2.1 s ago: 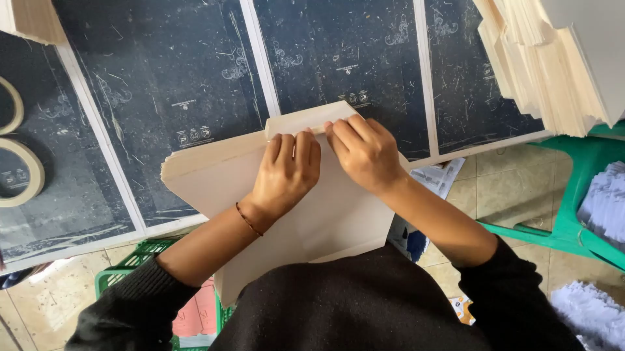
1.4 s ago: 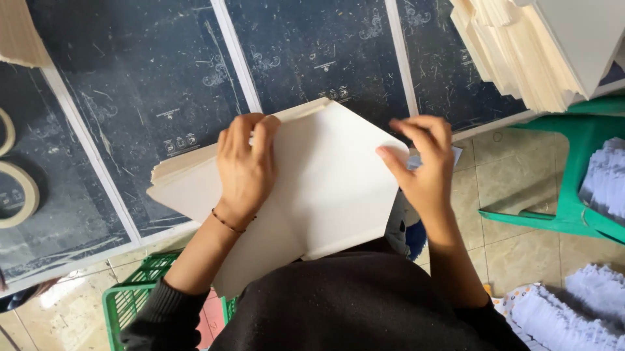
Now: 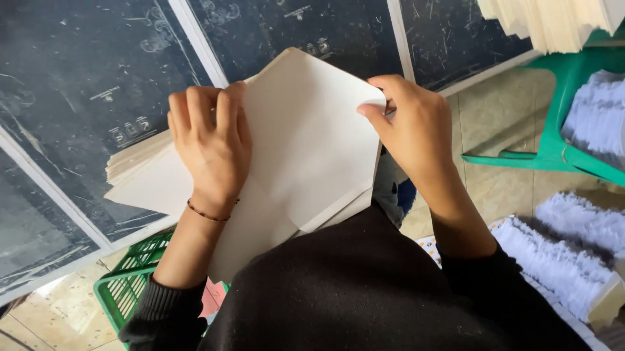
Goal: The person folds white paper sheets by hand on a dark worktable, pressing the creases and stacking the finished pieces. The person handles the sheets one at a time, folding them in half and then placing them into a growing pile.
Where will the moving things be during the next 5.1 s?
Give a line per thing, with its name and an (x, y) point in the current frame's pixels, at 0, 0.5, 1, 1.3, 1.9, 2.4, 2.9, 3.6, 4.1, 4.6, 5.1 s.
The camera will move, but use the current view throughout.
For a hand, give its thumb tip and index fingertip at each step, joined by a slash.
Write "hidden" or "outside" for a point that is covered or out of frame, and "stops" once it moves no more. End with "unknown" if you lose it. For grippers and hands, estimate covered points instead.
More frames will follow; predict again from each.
white die-cut paper sheet: (264, 180) (260, 181) (264, 176) (282, 172) (197, 156) outside stops
white die-cut paper sheet: hidden hidden hidden hidden (334, 222) (334, 222) (241, 202) (244, 191) (267, 196) (270, 180) (264, 178)
left hand: (229, 94)/(237, 95) (222, 97)/(240, 86) (242, 92)/(245, 83) (253, 94)/(246, 84) (102, 114)/(106, 71) (227, 116)/(224, 99) (233, 114)/(237, 97) (232, 108)/(235, 109) (261, 133)/(251, 125) (238, 91)/(236, 96) (242, 96)/(242, 96)
right hand: (362, 109)/(371, 83) (324, 123)/(309, 114) (263, 176)/(281, 106) (359, 123)/(347, 70) (367, 77)/(379, 19) (276, 31)/outside (294, 87)/(285, 76) (286, 76)/(288, 81) (291, 111)/(288, 105) (367, 118)/(390, 93) (320, 136)/(321, 102)

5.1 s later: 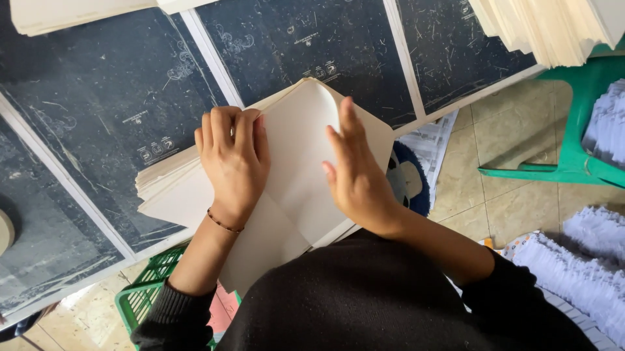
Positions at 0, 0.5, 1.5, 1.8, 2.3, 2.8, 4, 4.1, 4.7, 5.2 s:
white die-cut paper sheet: (273, 195) (272, 197) (110, 33) outside stops
white die-cut paper sheet: hidden hidden (263, 231) (266, 199) (268, 204) stops
left hand: (254, 118)/(254, 118) (255, 119)/(253, 116) (220, 155)/(220, 138) (255, 132)/(249, 117) (245, 139)/(249, 124) (243, 126)/(249, 124) (245, 119)/(243, 123) (247, 121)/(245, 124) stops
right hand: (327, 154)/(326, 123) (301, 225)/(301, 134) outside (297, 104)/(282, 85) (301, 102)/(288, 102) (295, 98)/(297, 103) (346, 157)/(333, 133) (369, 135)/(393, 91) (327, 163)/(332, 128) (289, 212)/(293, 142)

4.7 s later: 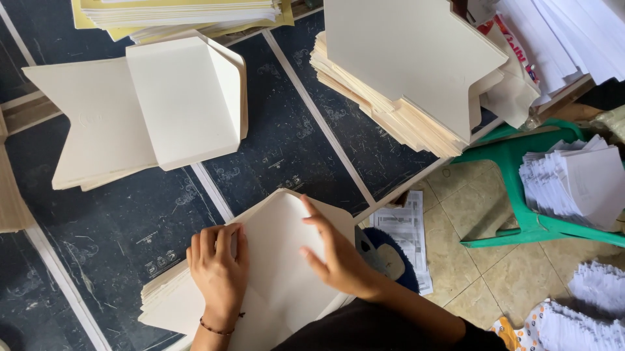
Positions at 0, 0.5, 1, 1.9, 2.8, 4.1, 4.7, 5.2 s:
white die-cut paper sheet: (259, 291) (259, 291) (230, 277) (135, 125) stops
white die-cut paper sheet: hidden hidden (336, 288) (263, 290) (265, 293) (257, 289) (255, 290) (197, 218)
left hand: (239, 227)/(237, 228) (240, 227)/(238, 229) (180, 238)/(179, 224) (251, 233)/(242, 214) (243, 231)/(248, 230) (235, 226)/(235, 224) (231, 225)/(232, 224) (156, 271)/(162, 268)
right hand: (301, 248)/(301, 221) (276, 295)/(273, 236) (318, 236)/(305, 231) (267, 214)/(256, 202) (272, 207)/(278, 222) (284, 260)/(285, 219) (289, 270)/(284, 210) (301, 177)/(300, 185)

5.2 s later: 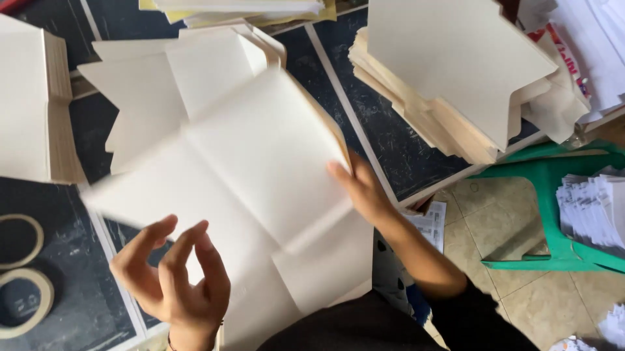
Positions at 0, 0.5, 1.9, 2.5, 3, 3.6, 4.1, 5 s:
white die-cut paper sheet: (229, 190) (189, 131) (189, 131) (189, 131) (189, 131) (189, 131) hidden hidden
white die-cut paper sheet: (308, 278) (308, 278) (271, 271) (271, 264) (268, 260) (265, 265) (175, 104) (176, 137)
white die-cut paper sheet: hidden hidden hidden hidden hidden (342, 212) (342, 212) (279, 276)
left hand: (192, 228)/(197, 227) (259, 215)/(258, 200) (283, 227)/(274, 219) (258, 206)/(260, 208) (258, 206)/(261, 208) (228, 208)/(231, 203) (276, 221)/(276, 205) (270, 210)/(272, 210)
right hand: (330, 164)/(327, 173) (294, 191)/(284, 177) (302, 224)/(297, 209) (345, 218)/(360, 207) (298, 260)/(300, 214) (341, 241)/(340, 247) (278, 116)/(273, 68) (297, 193)/(299, 199)

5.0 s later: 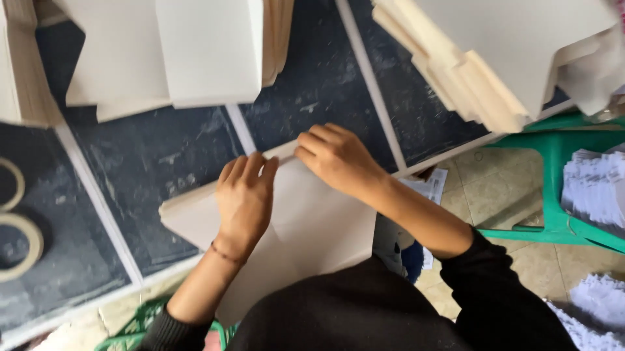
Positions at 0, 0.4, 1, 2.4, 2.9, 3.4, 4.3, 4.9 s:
white die-cut paper sheet: (278, 234) (285, 238) (275, 228) (275, 226) (227, 189) (194, 21) stops
white die-cut paper sheet: hidden hidden hidden hidden (300, 247) (300, 247) (282, 228) (278, 233)
left hand: (271, 165)/(273, 165) (287, 187)/(280, 177) (258, 161)/(260, 164) (262, 159)/(263, 163) (133, 162)/(137, 148) (253, 167)/(252, 158) (264, 172)/(269, 155) (255, 163)/(267, 163)
right hand: (301, 148)/(303, 155) (301, 178)/(306, 177) (358, 177)/(369, 167) (340, 195)/(351, 177) (321, 151)/(321, 117) (299, 96)/(292, 89) (306, 148)/(302, 148) (311, 138)/(308, 155)

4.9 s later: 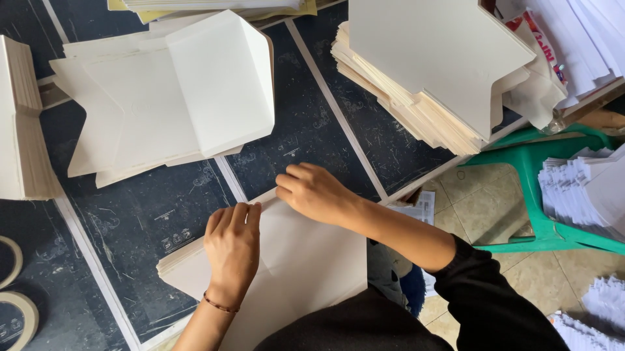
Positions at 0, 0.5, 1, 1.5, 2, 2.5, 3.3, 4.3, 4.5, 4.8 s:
white die-cut paper sheet: (271, 273) (282, 275) (271, 272) (267, 266) (266, 258) (273, 257) (268, 255) (263, 255) (263, 252) (266, 247)
left hand: (245, 210)/(256, 209) (284, 225)/(270, 219) (245, 202)/(245, 204) (248, 204)/(249, 205) (250, 203)/(247, 205) (249, 200)/(248, 200) (255, 204)/(250, 198) (257, 205)/(252, 199) (274, 209)/(278, 192) (296, 225)/(314, 202)
right hand: (295, 181)/(294, 196) (301, 218)/(290, 207) (340, 207)/(349, 195) (291, 253)/(298, 204) (324, 225)/(332, 177) (337, 212)/(351, 199) (342, 203)/(354, 194) (296, 230)/(302, 195) (280, 261)/(297, 196) (296, 264)/(304, 198)

